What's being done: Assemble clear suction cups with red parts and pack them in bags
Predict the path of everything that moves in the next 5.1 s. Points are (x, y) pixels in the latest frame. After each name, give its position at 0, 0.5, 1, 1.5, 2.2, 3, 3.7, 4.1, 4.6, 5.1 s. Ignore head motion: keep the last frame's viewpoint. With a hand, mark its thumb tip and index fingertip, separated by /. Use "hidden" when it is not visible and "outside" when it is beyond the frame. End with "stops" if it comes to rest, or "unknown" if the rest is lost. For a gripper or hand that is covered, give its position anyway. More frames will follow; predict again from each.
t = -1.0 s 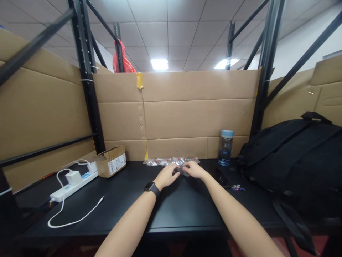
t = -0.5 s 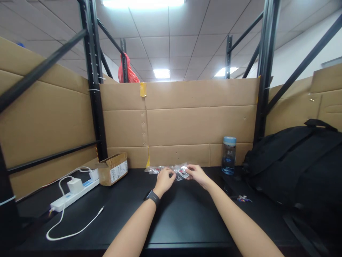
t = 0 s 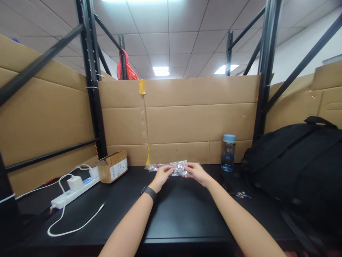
small clear plastic bag: (178, 169) (179, 172) (186, 166) (178, 175) (141, 173) stops
clear suction cup: (181, 170) (179, 173) (176, 181) (177, 181) (178, 180) (178, 180) (178, 180) (178, 180) (179, 177) (181, 174)
left hand: (175, 169)/(175, 169) (178, 174)/(177, 174) (174, 178)/(172, 181) (170, 165)/(172, 166) (137, 174)/(138, 171) (176, 175)/(176, 173) (171, 175)/(171, 178) (161, 179)/(159, 180) (173, 181)/(181, 183) (174, 179)/(175, 180)
right hand: (183, 168)/(182, 169) (181, 171)/(181, 171) (194, 168)/(194, 160) (186, 173)/(184, 163) (183, 180)/(180, 173) (175, 176)/(176, 166) (180, 176)/(178, 166) (191, 181)/(187, 172) (189, 180)/(187, 175) (182, 183)/(179, 172)

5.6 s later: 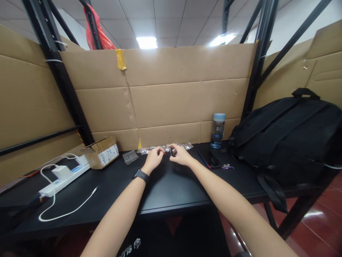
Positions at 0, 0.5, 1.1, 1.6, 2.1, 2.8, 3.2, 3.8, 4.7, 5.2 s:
clear suction cup: (173, 151) (181, 155) hidden hidden hidden (182, 158) stops
small red parts: (163, 151) (153, 160) stops
left hand: (162, 153)/(164, 153) (152, 156)/(152, 157) (158, 157)/(160, 154) (160, 156)/(161, 154) (167, 156)/(167, 157) (161, 145)/(165, 144) (160, 144)/(167, 145) (164, 151)/(163, 149) (167, 155)/(165, 147) (167, 159)/(167, 145)
right hand: (171, 158)/(168, 148) (181, 160)/(178, 154) (172, 154)/(170, 147) (173, 155)/(167, 153) (170, 150)/(168, 151) (170, 150)/(170, 149) (169, 150)/(169, 151) (173, 148)/(173, 145) (172, 149)/(174, 147) (172, 150)/(169, 144)

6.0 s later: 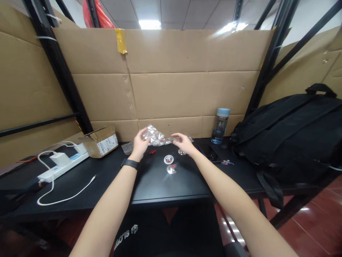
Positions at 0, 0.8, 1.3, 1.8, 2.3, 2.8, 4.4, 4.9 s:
small clear plastic bag: (154, 136) (130, 145) (135, 142) (136, 150) (125, 150) (125, 150) (125, 150) hidden
small clear plastic bag: hidden hidden hidden hidden hidden (166, 142) (166, 142) (113, 143)
left hand: (150, 138)/(147, 130) (128, 147)/(124, 136) (131, 141)/(130, 137) (133, 153)/(130, 148) (160, 148)/(159, 148) (159, 146)/(163, 140) (163, 143)/(160, 134) (122, 147)/(113, 141)
right hand: (174, 142)/(171, 136) (175, 145)/(172, 141) (173, 148)/(170, 144) (173, 148)/(170, 145) (173, 148)/(170, 144) (172, 148)/(169, 143) (172, 140)/(171, 135) (173, 143)/(172, 134)

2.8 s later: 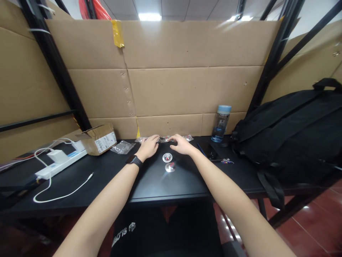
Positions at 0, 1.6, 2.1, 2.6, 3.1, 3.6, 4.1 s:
small clear plastic bag: (165, 140) (161, 141) (109, 141) (120, 143) (120, 148) stops
left hand: (158, 144)/(162, 138) (162, 141)/(158, 132) (120, 144)/(111, 138) (122, 141)/(120, 135) (141, 141)/(142, 136) (145, 145)/(147, 140) (144, 144)/(147, 143)
right hand: (171, 146)/(168, 141) (171, 138)/(170, 133) (172, 141)/(171, 132) (173, 141)/(171, 132) (172, 142)/(170, 135) (172, 144)/(169, 139) (172, 145)/(169, 140)

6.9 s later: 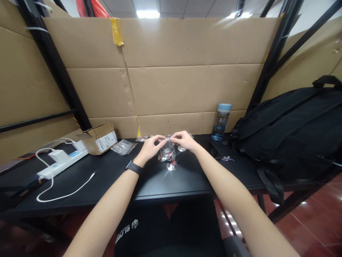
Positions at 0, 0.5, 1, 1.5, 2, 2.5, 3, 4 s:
small clear plastic bag: (168, 148) (169, 147) (171, 143) (167, 136) (166, 138) (165, 140) (166, 135) (127, 146)
clear suction cup with red part: (168, 153) (170, 154) (169, 165) stops
left hand: (166, 142)/(166, 140) (168, 148)/(166, 139) (168, 151)/(169, 149) (165, 142)/(165, 141) (163, 140)/(162, 141) (164, 142)/(164, 140) (156, 140)/(158, 130) (131, 141)/(128, 146)
right hand: (170, 140)/(170, 141) (171, 136)/(172, 138) (173, 133)/(174, 136) (170, 141)/(170, 138) (169, 140)/(170, 140) (167, 142)/(168, 140) (171, 138)/(173, 131) (167, 139)/(168, 142)

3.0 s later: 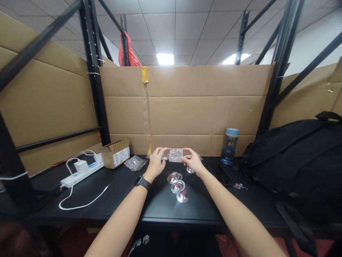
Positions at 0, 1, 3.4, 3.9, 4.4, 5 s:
small clear plastic bag: (176, 155) (139, 163) (129, 163) stops
left hand: (166, 159)/(169, 149) (143, 158)/(139, 162) (146, 160)/(140, 154) (147, 159)/(141, 154) (154, 161)/(156, 155) (153, 158)/(155, 158)
right hand: (181, 159)/(182, 151) (177, 159)/(178, 162) unknown

